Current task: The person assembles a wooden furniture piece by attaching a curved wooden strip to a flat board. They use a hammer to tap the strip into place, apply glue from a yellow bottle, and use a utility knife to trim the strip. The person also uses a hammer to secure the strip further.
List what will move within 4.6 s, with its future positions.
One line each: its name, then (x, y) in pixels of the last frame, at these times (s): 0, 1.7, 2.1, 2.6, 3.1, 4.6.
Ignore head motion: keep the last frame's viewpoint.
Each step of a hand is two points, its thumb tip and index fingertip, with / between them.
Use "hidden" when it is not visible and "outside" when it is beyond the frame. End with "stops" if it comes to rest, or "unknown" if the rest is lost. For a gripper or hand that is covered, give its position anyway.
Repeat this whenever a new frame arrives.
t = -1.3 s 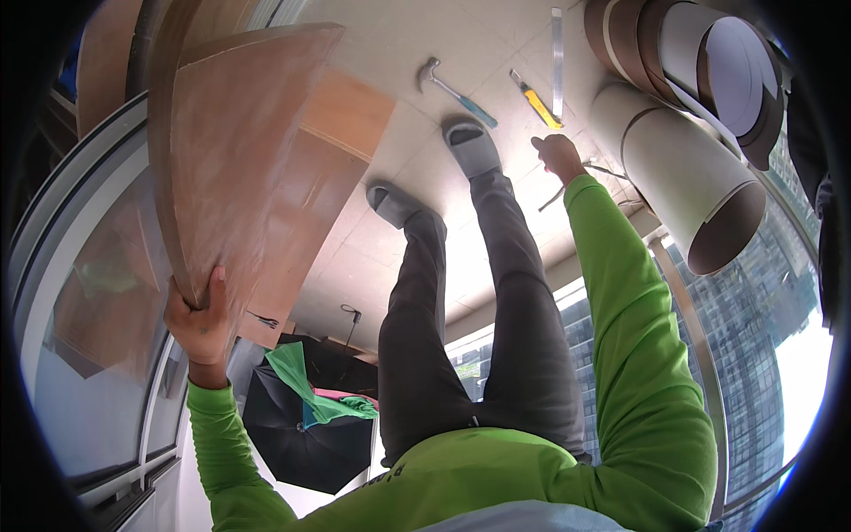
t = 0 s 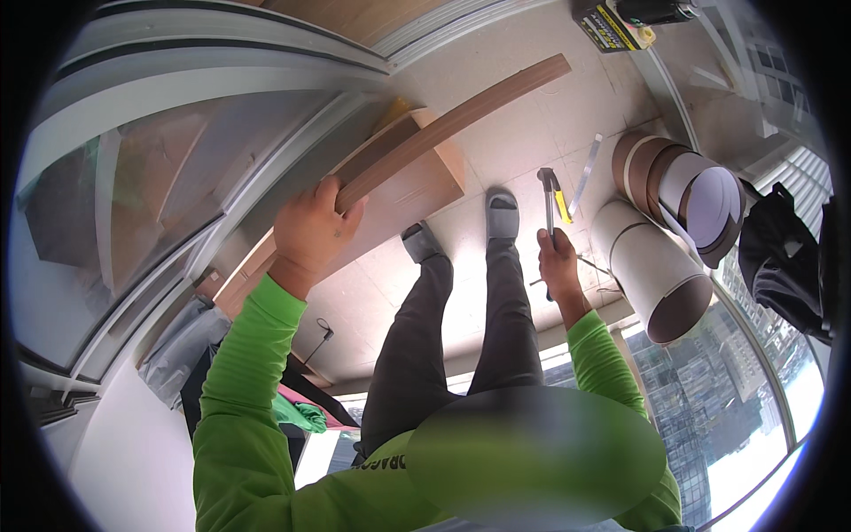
wooden board with edge strip: (392, 162) (388, 181) (386, 185) (387, 185) (384, 186) (408, 169)
claw hammer with blue handle: (549, 219) (593, 166) (567, 182) (565, 195) (516, 223) (634, 165)
left hand: (363, 200)/(336, 187) (378, 203)/(363, 189) (380, 200)/(360, 192) (383, 199)/(362, 192) (382, 202)/(361, 193) (381, 202)/(359, 184)
right hand: (541, 231)/(542, 244) (611, 182)/(602, 200) (605, 182)/(600, 199) (605, 187)/(603, 210) (587, 197)/(588, 213) (594, 117)/(594, 98)

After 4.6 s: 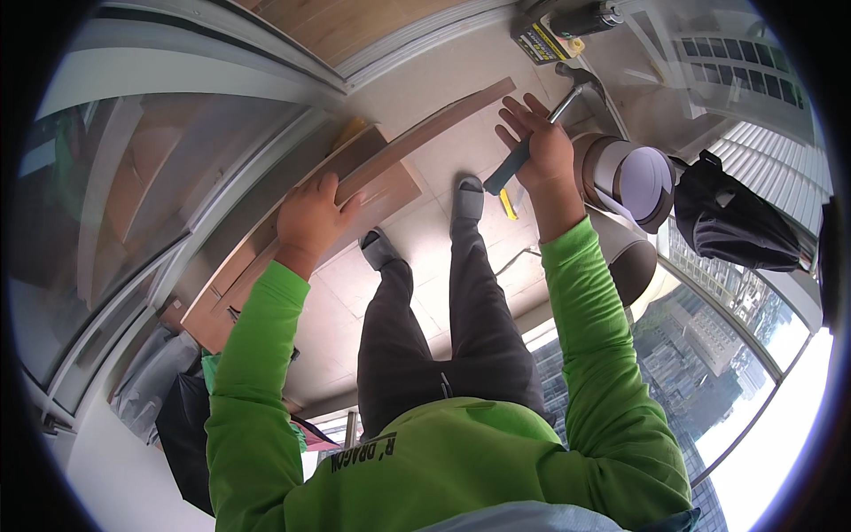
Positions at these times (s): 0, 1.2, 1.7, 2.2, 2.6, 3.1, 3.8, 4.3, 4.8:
wooden board with edge strip: (372, 169) (443, 118) (445, 114) (394, 137) (374, 147) (362, 147) (369, 177) (359, 174) (334, 203)
claw hammer with blue handle: (547, 126) (551, 185) (538, 214) (518, 208) (508, 188) (505, 176) stops
left hand: (351, 198)/(331, 184) (459, 118)/(445, 96) (453, 122)/(440, 100) (367, 171)/(354, 149) (350, 180)/(335, 172) (343, 181)/(329, 168) (374, 190)/(362, 181) (366, 186)/(356, 169) (339, 205)/(337, 195)
right hand: (522, 111)/(521, 99) (527, 191)/(520, 185) (513, 226)/(509, 223) (512, 223)/(512, 223) (508, 208)/(509, 208) (508, 203)/(512, 200) (532, 319)/(530, 320) (585, 280)/(580, 283) (615, 306)/(614, 304)

